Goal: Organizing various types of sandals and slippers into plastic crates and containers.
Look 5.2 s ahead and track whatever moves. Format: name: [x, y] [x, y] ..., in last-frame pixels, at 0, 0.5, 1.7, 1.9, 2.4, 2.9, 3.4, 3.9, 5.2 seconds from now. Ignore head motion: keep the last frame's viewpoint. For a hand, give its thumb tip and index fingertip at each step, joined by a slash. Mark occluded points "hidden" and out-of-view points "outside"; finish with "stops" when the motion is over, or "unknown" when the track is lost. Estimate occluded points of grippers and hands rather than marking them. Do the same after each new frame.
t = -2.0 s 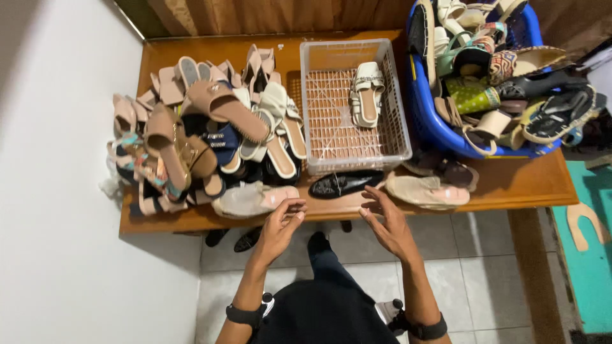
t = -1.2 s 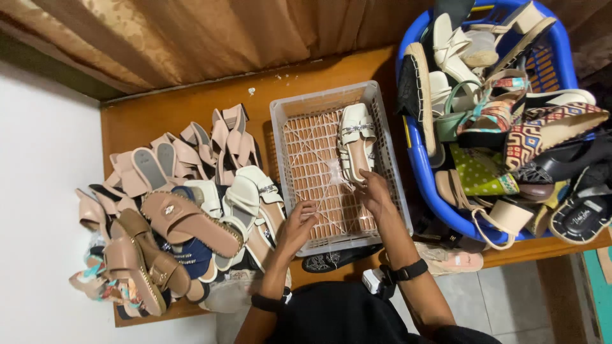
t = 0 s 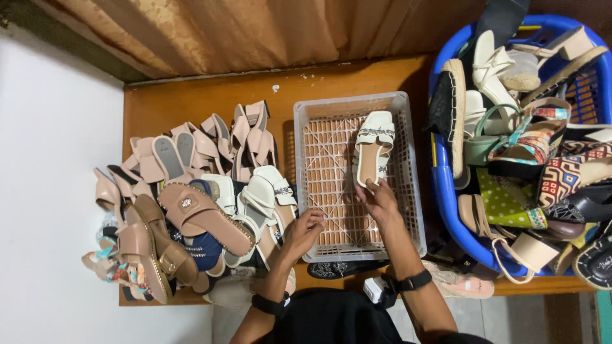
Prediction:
white slide sandal with silver chain: [373, 149] [337, 203] outside outside outside outside outside outside outside
left hand: [323, 224]/[322, 214] [275, 235]/[280, 211] outside outside outside outside outside outside outside
right hand: [370, 181]/[370, 175] [374, 244]/[368, 228] outside outside outside outside outside outside outside

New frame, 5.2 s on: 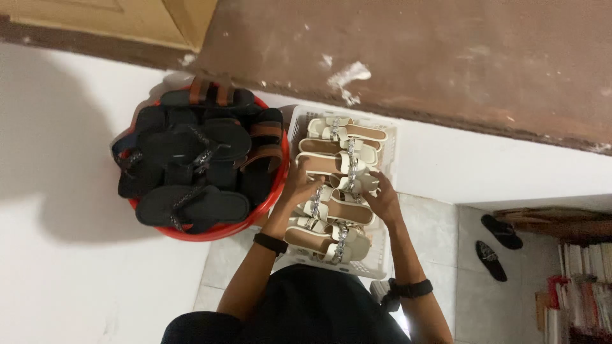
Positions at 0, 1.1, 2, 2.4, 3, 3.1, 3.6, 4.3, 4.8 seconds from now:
white slide sandal with silver chain: [336, 168] [332, 190] [332, 190] hidden hidden hidden hidden hidden hidden
left hand: [323, 180]/[307, 157] [329, 196]/[318, 169] outside/[510, 333] outside outside outside outside outside outside
right hand: [362, 191]/[371, 172] [384, 203]/[393, 188] outside outside outside outside outside outside outside

